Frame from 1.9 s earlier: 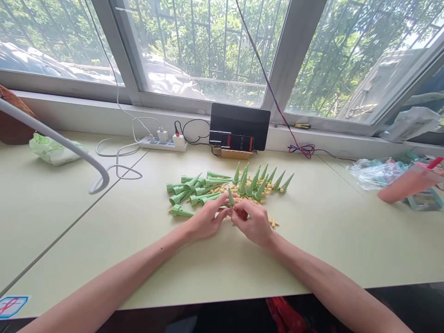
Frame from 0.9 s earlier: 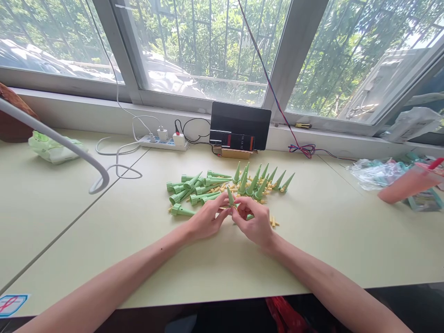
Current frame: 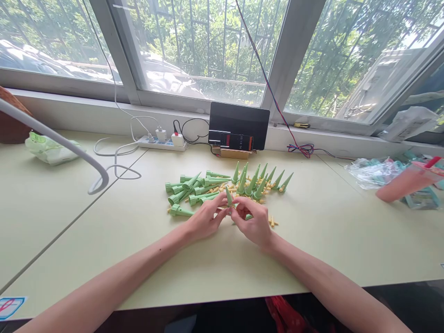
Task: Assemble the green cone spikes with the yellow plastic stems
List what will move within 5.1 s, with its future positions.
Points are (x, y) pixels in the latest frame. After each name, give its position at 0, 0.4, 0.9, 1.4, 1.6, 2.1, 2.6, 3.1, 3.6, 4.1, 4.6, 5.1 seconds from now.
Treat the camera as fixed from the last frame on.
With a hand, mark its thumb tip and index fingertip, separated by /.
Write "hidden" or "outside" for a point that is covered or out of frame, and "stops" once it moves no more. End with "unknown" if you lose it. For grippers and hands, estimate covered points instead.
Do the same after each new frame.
green cone spike: (229, 198) (229, 198) (230, 196) (230, 197) (230, 197) (230, 198) (230, 197) (229, 194) (227, 191) (222, 189) (217, 206) (217, 208)
left hand: (231, 209)/(234, 208) (231, 209)/(235, 207) (232, 210)/(240, 200) (232, 212)/(241, 196) (232, 212)/(242, 197) (231, 212)/(242, 197) (230, 212)/(241, 198) (231, 207)/(239, 198) (228, 199)/(231, 193) (224, 198)/(224, 184) (221, 206)/(226, 204) (221, 210)/(224, 210)
right hand: (233, 210)/(230, 207) (234, 210)/(230, 207) (233, 209)/(233, 207) (233, 210)/(234, 212) (233, 210)/(234, 213) (233, 211)/(236, 215) (233, 212)/(235, 216) (232, 207)/(235, 202) (235, 202)/(233, 200) (238, 198)/(235, 198) (238, 200)/(234, 201) (235, 204)/(230, 206)

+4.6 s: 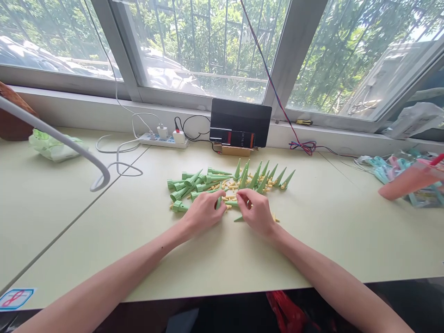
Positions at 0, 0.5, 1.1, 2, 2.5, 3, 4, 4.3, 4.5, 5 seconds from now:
green cone spike: (219, 203) (219, 205) (220, 213) (218, 217) stops
yellow plastic stem: hidden hidden hidden hidden hidden (253, 197) (234, 198) stops
left hand: (222, 203)/(227, 201) (222, 207)/(226, 206) (224, 193)/(223, 195) (222, 191)/(227, 186) (224, 193)/(228, 190) (225, 195)/(229, 194) (224, 193)/(227, 193) (224, 195)/(227, 195) stops
right hand: (239, 197)/(236, 198) (236, 201)/(231, 203) (236, 200)/(231, 202) (226, 211)/(223, 209) (257, 191)/(258, 200) (258, 196)/(261, 204) (236, 201)/(236, 201) (233, 202)/(234, 202) (236, 199)/(238, 200) (236, 201)/(230, 197)

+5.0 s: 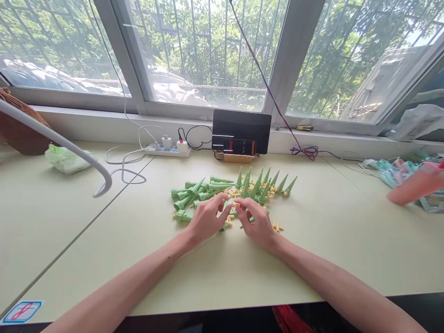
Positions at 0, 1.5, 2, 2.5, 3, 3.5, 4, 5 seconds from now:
green cone spike: (223, 227) (224, 215) (224, 216) (223, 213) hidden hidden hidden (218, 203)
left hand: (229, 205)/(227, 204) (232, 212)/(225, 221) (232, 211)/(225, 221) (230, 207)/(229, 216) (228, 202)/(229, 206) (225, 199)/(229, 200) (223, 198)/(227, 191) (227, 199)/(223, 185)
right hand: (239, 209)/(233, 205) (240, 208)/(239, 208) (239, 209)/(239, 209) (239, 209)/(240, 210) (237, 209)/(239, 215) (242, 206)/(242, 206) (241, 206)/(239, 206) (240, 207)/(238, 210)

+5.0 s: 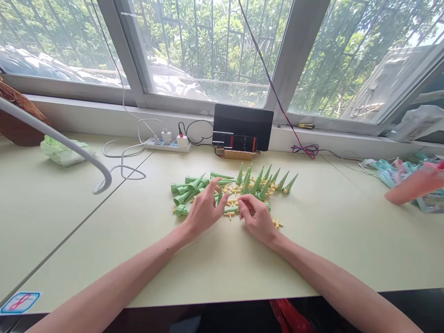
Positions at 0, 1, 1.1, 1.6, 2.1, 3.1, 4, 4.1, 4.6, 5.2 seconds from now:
green cone spike: (219, 198) hidden hidden (213, 198) (220, 195) (220, 190) (222, 190) stops
left hand: (227, 195)/(223, 181) (233, 208)/(234, 213) (233, 207)/(233, 212) (221, 192)/(218, 189) (227, 195)/(218, 206) (226, 190)/(212, 203) (229, 191)/(223, 205) (229, 191)/(224, 205) (229, 192)/(222, 206) (232, 195)/(233, 199)
right hand: (240, 203)/(238, 206) (241, 203)/(239, 213) (241, 204)/(239, 212) (243, 201)/(241, 211) (242, 201)/(240, 205) (236, 207)/(234, 207) (233, 212)/(232, 210) (233, 213)/(232, 211) (233, 213)/(232, 211) (236, 207)/(235, 208)

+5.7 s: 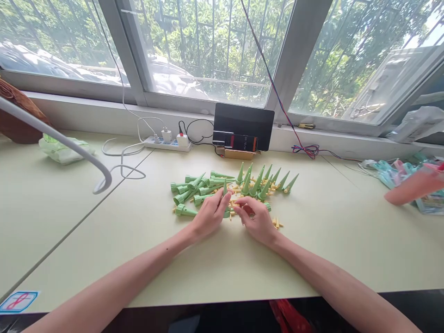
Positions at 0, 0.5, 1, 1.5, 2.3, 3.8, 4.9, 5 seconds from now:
left hand: (230, 194)/(231, 201) (230, 193)/(232, 200) (230, 194)/(222, 207) (232, 198)/(230, 207) stops
right hand: (236, 208)/(235, 208) (235, 209)/(234, 208) (235, 209)/(234, 210) (236, 207)/(239, 219) (237, 207)/(236, 207) stops

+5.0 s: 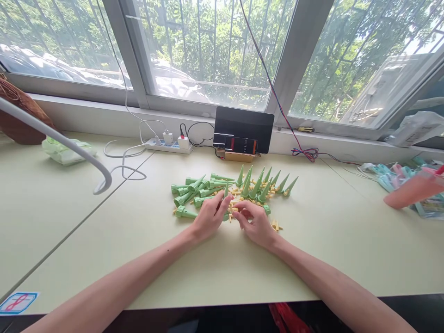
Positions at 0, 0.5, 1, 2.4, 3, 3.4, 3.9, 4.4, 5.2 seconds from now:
left hand: (230, 197)/(230, 206) (231, 198)/(228, 210) (230, 198)/(230, 206) (235, 201)/(234, 205) (239, 205)/(237, 205) stops
right hand: (234, 213)/(234, 212) (238, 208)/(240, 222) (235, 212)/(234, 214) (237, 210)/(236, 210) (238, 207)/(239, 210) (238, 207)/(238, 212) (240, 206)/(243, 219) (241, 204)/(242, 218) (240, 206)/(241, 203)

